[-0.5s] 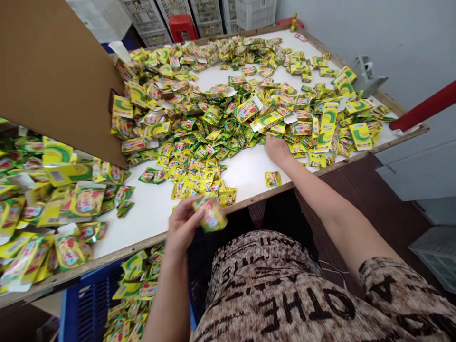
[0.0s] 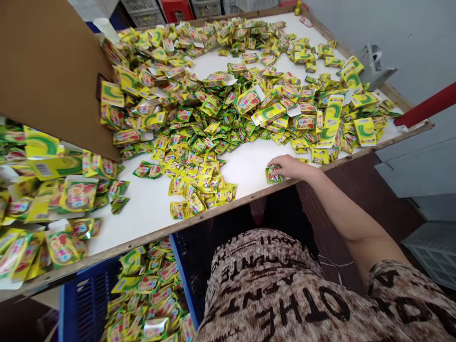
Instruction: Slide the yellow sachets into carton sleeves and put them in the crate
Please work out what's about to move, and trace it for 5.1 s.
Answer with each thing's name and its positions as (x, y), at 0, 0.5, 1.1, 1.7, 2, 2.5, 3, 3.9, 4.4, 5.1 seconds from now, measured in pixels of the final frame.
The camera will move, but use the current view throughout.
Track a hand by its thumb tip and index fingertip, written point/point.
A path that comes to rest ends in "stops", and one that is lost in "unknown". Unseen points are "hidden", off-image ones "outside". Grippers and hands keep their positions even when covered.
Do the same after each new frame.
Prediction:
yellow carton sleeve: (249, 99) (249, 99) (249, 156) (262, 181) (263, 184) (264, 182) (262, 181) (196, 259) hidden hidden
bunch of yellow sachets: (274, 174) (277, 177) (293, 166) (261, 168) (260, 175) hidden hidden hidden hidden hidden
bunch of yellow sachets: hidden hidden hidden hidden hidden hidden hidden (215, 131) (261, 164) (272, 155)
right hand: (274, 176)/(268, 170) (277, 181)/(273, 181) (281, 164)/(281, 161) (262, 164)/(258, 165) (261, 173)/(259, 174) (272, 166)/(269, 165) (263, 169)/(259, 165) (221, 138)/(214, 129) (267, 162)/(259, 160) (272, 153)/(279, 146)

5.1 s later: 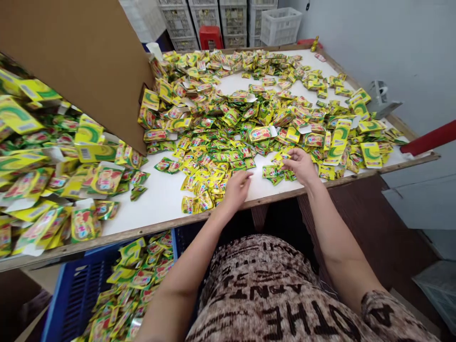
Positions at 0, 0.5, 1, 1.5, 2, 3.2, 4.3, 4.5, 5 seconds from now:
yellow carton sleeve: (262, 133) (262, 133) (268, 131) (269, 174) (265, 187) (265, 186) (242, 214) (197, 261) hidden
bunch of yellow sachets: (281, 163) (274, 168) (280, 177) (283, 163) (266, 173) hidden hidden hidden hidden
bunch of yellow sachets: hidden hidden hidden hidden hidden hidden (307, 168) (315, 168) (277, 171)
left hand: (248, 181)/(251, 178) (276, 174)/(271, 168) (268, 143)/(268, 129) (273, 180)/(269, 165) (270, 186)/(262, 183) (263, 187)/(262, 179) (238, 209)/(243, 200) (206, 248)/(207, 246) unknown
right hand: (282, 161)/(288, 156) (273, 170)/(281, 170) (278, 178)/(281, 180) (281, 162)/(282, 163) (269, 175)/(265, 171) (267, 181)/(265, 178) (309, 175)/(306, 171) (310, 169)/(310, 169) (278, 178)/(275, 172)

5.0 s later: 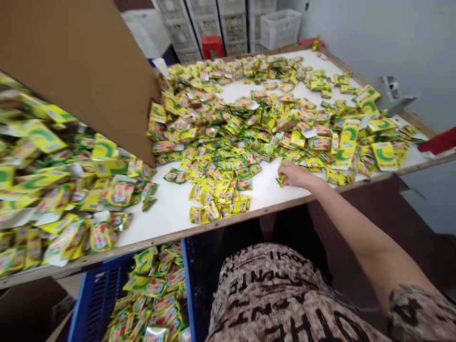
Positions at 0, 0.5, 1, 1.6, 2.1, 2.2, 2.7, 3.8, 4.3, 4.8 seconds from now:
yellow carton sleeve: (246, 104) (246, 104) (251, 125) (269, 192) (269, 196) (266, 197) (265, 199) hidden hidden hidden
bunch of yellow sachets: (283, 177) (281, 193) (288, 188) (275, 184) hidden hidden hidden hidden hidden hidden
bunch of yellow sachets: hidden hidden hidden hidden hidden hidden hidden (306, 172) (308, 173) (287, 178)
right hand: (284, 184)/(280, 177) (281, 196)/(279, 192) (285, 190)/(285, 185) (276, 185)/(268, 181) (276, 184)/(273, 184) (277, 185)/(275, 184) (270, 186)/(267, 183) (302, 178)/(302, 165) (307, 171)/(312, 164) (285, 178)/(288, 173)

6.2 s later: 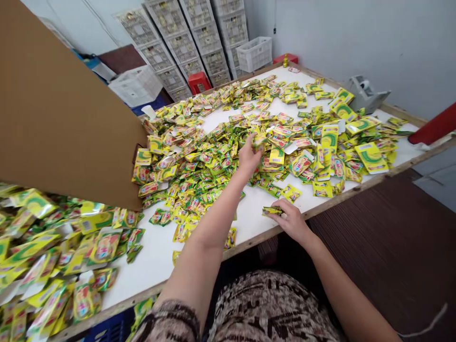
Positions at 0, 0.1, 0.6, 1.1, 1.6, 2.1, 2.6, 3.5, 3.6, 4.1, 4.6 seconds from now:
yellow carton sleeve: (251, 161) (250, 162) (246, 210) (257, 222) (249, 232) (254, 228) (252, 228) (252, 236) (253, 230) (253, 227) (255, 232)
bunch of yellow sachets: (273, 210) (283, 201) (267, 207) (260, 211) (246, 222) (248, 219) hidden hidden hidden hidden hidden
right hand: (270, 213)/(272, 209) (277, 204)/(279, 198) (262, 207)/(261, 202) (263, 212)/(257, 208) (252, 222)/(247, 219) (252, 216)/(252, 220) (254, 215)/(254, 220) (249, 228)/(248, 228) (258, 218)/(255, 214) (254, 220)/(252, 213) (257, 222)/(256, 218)

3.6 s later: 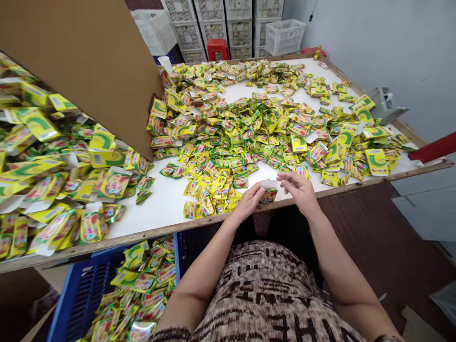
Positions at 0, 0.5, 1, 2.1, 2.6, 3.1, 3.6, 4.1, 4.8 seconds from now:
yellow carton sleeve: (302, 173) (302, 173) (302, 173) (302, 173) (302, 173) (261, 189) (262, 188) (263, 190) (263, 185)
bunch of yellow sachets: hidden hidden hidden (299, 173) (290, 164) (285, 179) (288, 166) (268, 178) (259, 181)
right hand: (277, 182)/(272, 180) (273, 184)/(269, 180) (274, 187)/(271, 185) (301, 178)/(296, 171) (286, 161)/(295, 162) (281, 176)/(285, 174) (280, 171)/(282, 165) (269, 178)/(265, 178) (259, 177)/(253, 174)

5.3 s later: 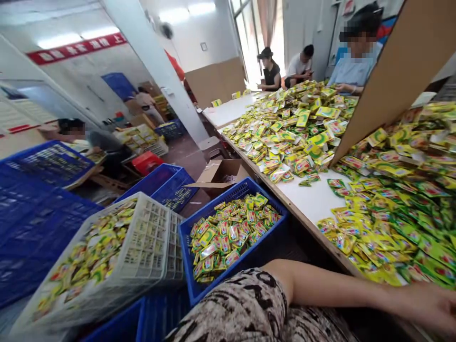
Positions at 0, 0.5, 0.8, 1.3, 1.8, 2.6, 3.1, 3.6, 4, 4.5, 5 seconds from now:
yellow carton sleeve: outside outside outside (452, 328) outside outside outside outside outside (262, 241) hidden
bunch of yellow-green sachets: hidden hidden hidden hidden hidden hidden hidden hidden hidden outside (386, 276)

